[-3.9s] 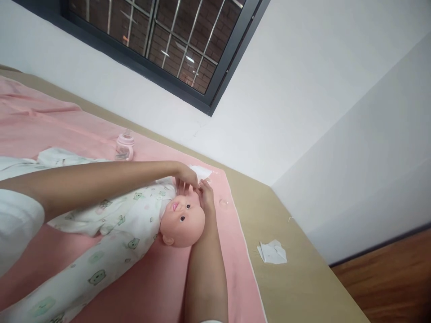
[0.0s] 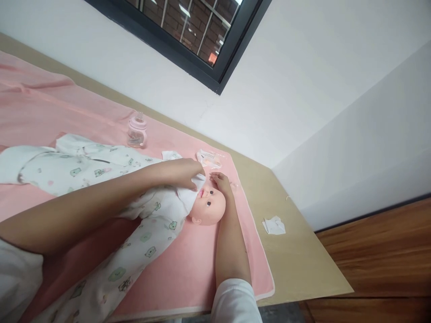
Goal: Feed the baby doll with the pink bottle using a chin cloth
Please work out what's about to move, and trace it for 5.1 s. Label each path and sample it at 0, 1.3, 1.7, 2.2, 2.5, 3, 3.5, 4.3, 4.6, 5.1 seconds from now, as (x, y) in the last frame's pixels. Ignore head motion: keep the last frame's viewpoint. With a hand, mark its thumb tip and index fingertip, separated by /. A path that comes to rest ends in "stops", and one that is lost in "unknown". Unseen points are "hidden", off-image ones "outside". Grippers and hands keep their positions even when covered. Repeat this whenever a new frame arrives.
white tissue cloth: (192, 189) (200, 184) (199, 189) (200, 190) (199, 188) (196, 179) (196, 191) (195, 188) (196, 185) (199, 182)
left hand: (195, 187)/(191, 182) (200, 180)/(197, 181) (201, 187)/(194, 184) (200, 187)/(194, 185) (200, 184)/(193, 182) (196, 174)/(192, 174) (194, 191)/(189, 185) (192, 187)/(189, 181) (191, 183)/(190, 179) (194, 181)/(192, 180)

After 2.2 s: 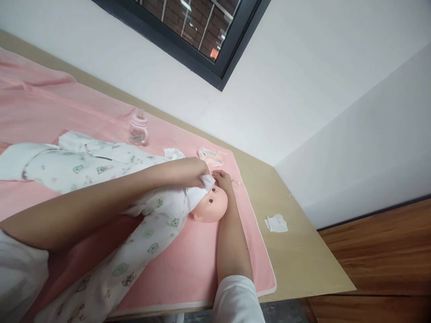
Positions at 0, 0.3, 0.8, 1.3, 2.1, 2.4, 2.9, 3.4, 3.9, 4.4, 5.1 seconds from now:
white tissue cloth: (201, 188) (201, 186) (198, 176) (198, 188) (196, 186) (198, 183) (200, 180) (201, 180) (203, 181) (204, 180) (205, 186)
left hand: (202, 185)/(195, 183) (202, 182)/(195, 180) (198, 171)/(193, 172) (195, 189)/(191, 183) (194, 185)/(191, 178) (193, 181)/(191, 177) (196, 179)/(194, 177) (199, 179)/(195, 177) (201, 180)/(197, 177) (204, 181)/(198, 178) (202, 186)/(197, 184)

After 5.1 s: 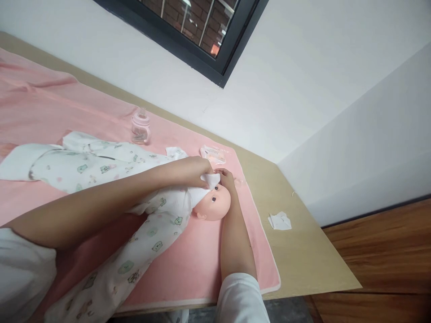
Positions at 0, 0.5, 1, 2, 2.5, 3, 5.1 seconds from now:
white tissue cloth: (207, 184) (207, 181) (205, 175) (202, 150) (216, 160) (227, 167) (212, 153)
left hand: (205, 184)/(200, 183) (206, 180)/(200, 181) (202, 173)/(197, 172) (198, 147)/(201, 151) (172, 118)/(173, 113) (151, 122)/(137, 103) (152, 128)/(151, 119)
right hand: (217, 172)/(215, 170) (218, 172)/(215, 171) (218, 172)/(216, 171) (207, 153)/(208, 144) (227, 153)/(227, 151) (237, 158)/(231, 155) (237, 170)/(243, 172)

